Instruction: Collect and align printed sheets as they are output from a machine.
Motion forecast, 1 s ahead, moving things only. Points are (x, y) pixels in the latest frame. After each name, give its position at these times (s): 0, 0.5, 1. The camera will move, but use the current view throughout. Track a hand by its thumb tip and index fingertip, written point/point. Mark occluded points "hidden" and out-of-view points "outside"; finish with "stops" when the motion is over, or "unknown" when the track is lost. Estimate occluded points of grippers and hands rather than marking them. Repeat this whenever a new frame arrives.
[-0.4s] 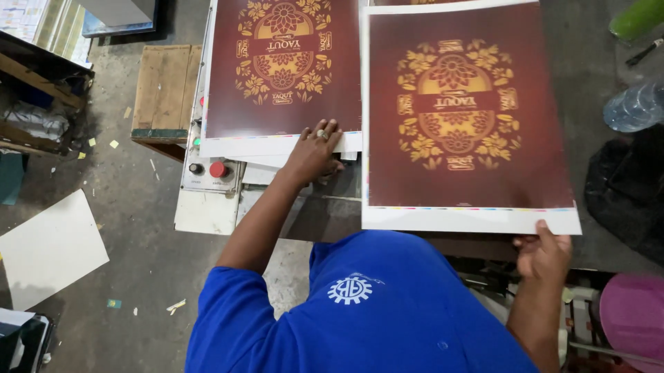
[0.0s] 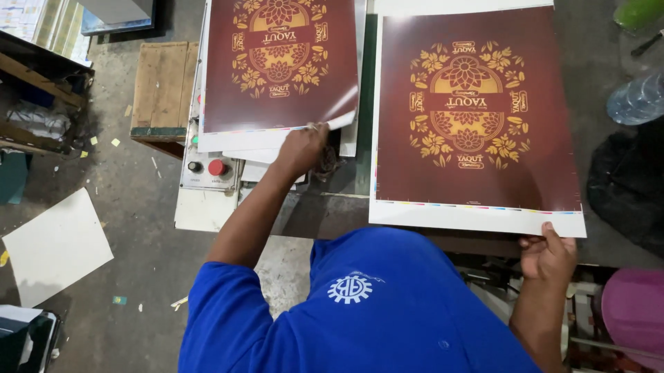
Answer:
maroon and gold printed sheet: (475, 114) (454, 86) (449, 17)
maroon and gold printed sheet: (280, 50) (280, 62) (295, 78)
left hand: (317, 136)/(320, 130) (304, 127)/(304, 120) (334, 162)/(333, 150)
right hand: (546, 223)/(552, 213) (520, 182)/(525, 173) (487, 148)/(488, 141)

